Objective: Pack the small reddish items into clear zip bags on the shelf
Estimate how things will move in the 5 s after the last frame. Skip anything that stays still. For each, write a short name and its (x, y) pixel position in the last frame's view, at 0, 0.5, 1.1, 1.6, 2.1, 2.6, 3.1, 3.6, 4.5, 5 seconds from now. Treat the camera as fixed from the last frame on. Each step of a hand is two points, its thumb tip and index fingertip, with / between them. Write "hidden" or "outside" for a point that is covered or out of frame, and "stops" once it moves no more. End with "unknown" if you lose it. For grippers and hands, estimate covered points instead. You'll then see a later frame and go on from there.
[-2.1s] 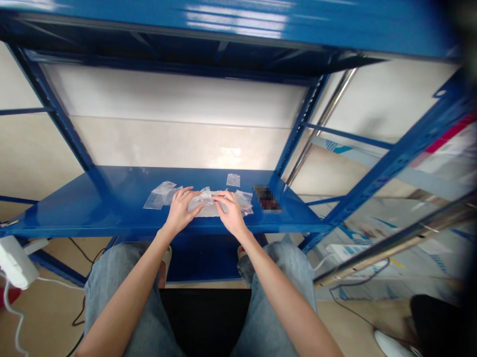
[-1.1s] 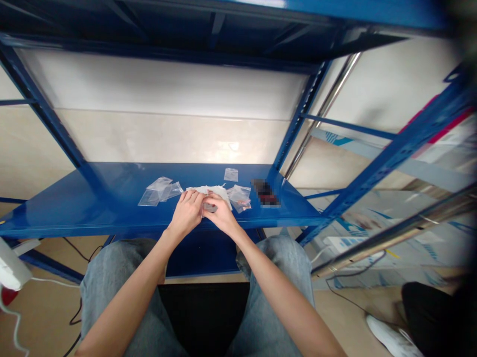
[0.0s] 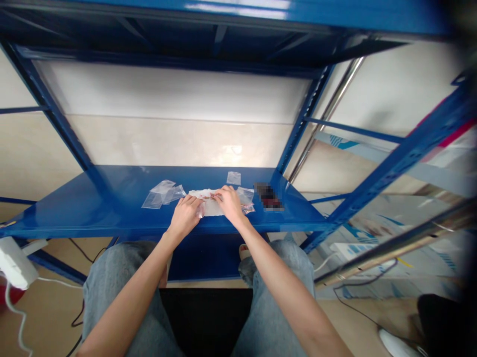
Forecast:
left hand: (201, 207)/(204, 204) (199, 206)/(204, 199) (200, 205)/(201, 205) (199, 203)/(201, 203) (201, 203)/(200, 201) (200, 205)/(202, 204) (200, 206)/(202, 204) (199, 204)/(200, 204) (198, 202)/(196, 206) (197, 195)/(202, 194)
right hand: (215, 195)/(213, 195) (209, 198)/(206, 198) (198, 202)/(197, 203) (204, 194)/(202, 197) (204, 199)/(204, 200) (201, 200)/(201, 200) (198, 201)/(199, 202) (204, 194)/(204, 196) (199, 188)/(198, 190) (207, 192)/(206, 194)

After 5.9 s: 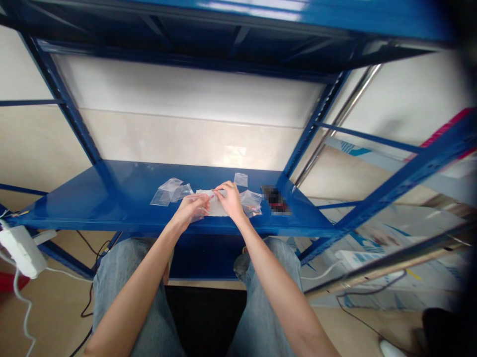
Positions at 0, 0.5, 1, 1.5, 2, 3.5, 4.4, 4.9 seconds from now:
clear zip bag: (200, 208) (208, 208) (211, 210) (216, 202) (226, 199) (225, 207) (225, 215) (226, 220)
left hand: (210, 197)/(211, 200) (218, 207)/(215, 212) (217, 203)/(220, 205) (217, 202)/(218, 203) (230, 219)/(226, 203) (214, 203)/(213, 203) (215, 202)/(215, 208) (220, 207)/(220, 214)
right hand: (216, 191)/(214, 192) (211, 197)/(208, 197) (212, 198)/(211, 201) (220, 192)/(221, 189) (232, 193)/(230, 199) (227, 202)/(228, 204) (226, 203)/(224, 210) (223, 203)/(222, 210)

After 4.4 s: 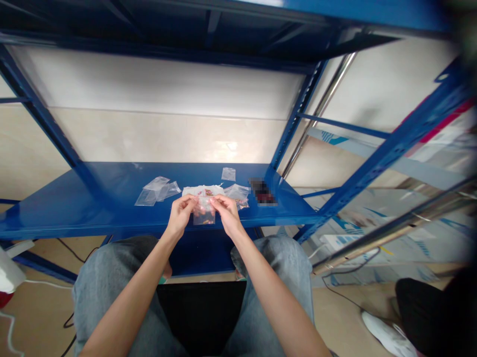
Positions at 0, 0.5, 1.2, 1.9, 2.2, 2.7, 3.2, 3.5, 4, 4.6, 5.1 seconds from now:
clear zip bag: (204, 209) (205, 214) (203, 214) (236, 194) stops
clear zip bag: hidden hidden hidden hidden hidden (158, 184) (161, 173) (198, 197) (202, 205) hidden hidden
left hand: (200, 197)/(201, 203) (205, 202)/(206, 208) (203, 201)/(203, 210) (163, 178)/(164, 182) (168, 184)/(160, 171) (157, 178)/(158, 174) (162, 175)/(166, 174) (195, 198)/(199, 198) (201, 206)/(208, 195) (206, 209)/(212, 206) (198, 207)/(205, 204)
right hand: (211, 197)/(210, 205) (207, 198)/(207, 205) (204, 199)/(205, 204) (239, 179)/(241, 185) (239, 176)/(242, 182) (234, 191)/(226, 184) (224, 193)/(215, 188) (206, 202)/(198, 196) (205, 209)/(197, 207) (201, 218)/(192, 216) (195, 214)/(189, 217)

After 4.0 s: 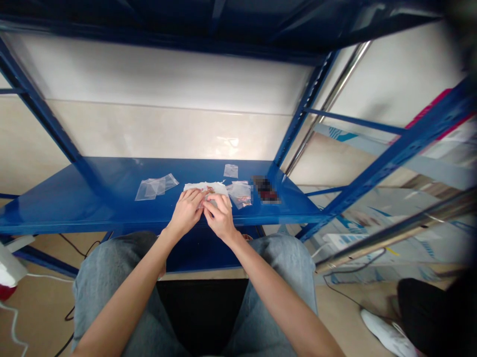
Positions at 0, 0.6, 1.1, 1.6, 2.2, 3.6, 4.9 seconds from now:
clear zip bag: (204, 202) hidden hidden (192, 199) hidden (190, 199) (190, 199)
left hand: (203, 203)/(210, 192) (208, 206)/(215, 204) (200, 204)/(207, 201) (187, 193)/(195, 188) (196, 204)/(204, 204) (189, 193)/(190, 196) (192, 196)/(192, 198)
right hand: (207, 207)/(199, 204) (203, 216)/(194, 213) (197, 212)/(190, 215) (205, 194)/(190, 192) (202, 215)/(188, 211) (203, 190)/(199, 191) (208, 186)/(204, 189)

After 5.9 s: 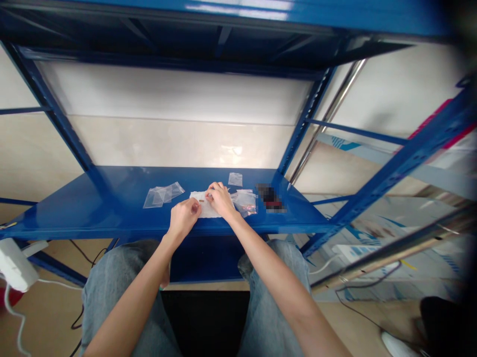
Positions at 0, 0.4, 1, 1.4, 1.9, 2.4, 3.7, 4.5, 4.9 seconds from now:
clear zip bag: (197, 209) (197, 210) (200, 209) (188, 206) (194, 207) (197, 207) (202, 206) (208, 210) (212, 215)
left hand: (199, 206)/(199, 207) (199, 204)/(198, 207) (202, 206)/(202, 208) (191, 200)/(191, 202) (195, 205)/(196, 205) (202, 197)/(199, 200) (199, 194)/(200, 199) (205, 199)/(205, 203) (209, 201)/(210, 205)
right hand: (207, 197)/(206, 198) (204, 197)/(204, 199) (202, 201)/(202, 204) (203, 198)/(202, 200) (195, 202)/(195, 204) (205, 199)/(203, 201) (209, 204)/(210, 202) (216, 198)/(215, 207) (213, 201)/(213, 208)

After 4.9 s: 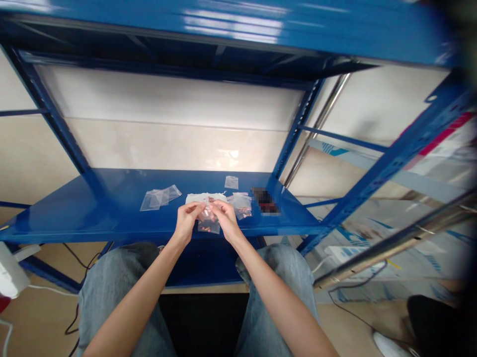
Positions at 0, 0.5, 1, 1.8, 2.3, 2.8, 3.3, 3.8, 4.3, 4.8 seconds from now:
clear zip bag: (209, 217) (208, 215) (207, 216) (226, 202) (243, 198) (237, 200) (241, 202) stops
clear zip bag: (172, 192) (172, 192) (172, 192) (172, 192) (172, 192) (173, 191) (171, 189) (202, 209) (201, 211) (199, 214)
left hand: (206, 204)/(207, 207) (207, 205)/(206, 206) (204, 202)/(205, 206) (189, 197)/(192, 201) (175, 193)/(179, 196) (179, 196)/(172, 182) (170, 187)/(174, 183) (205, 206)/(206, 203) (203, 213)/(208, 202) (197, 212)/(200, 214)
right hand: (209, 204)/(209, 210) (209, 204)/(209, 211) (213, 202)/(207, 209) (233, 190)/(232, 197) (241, 184)/(245, 182) (239, 191)/(236, 182) (224, 202)/(216, 197) (211, 205)/(207, 205) (208, 212)/(198, 211) (201, 218)/(194, 219)

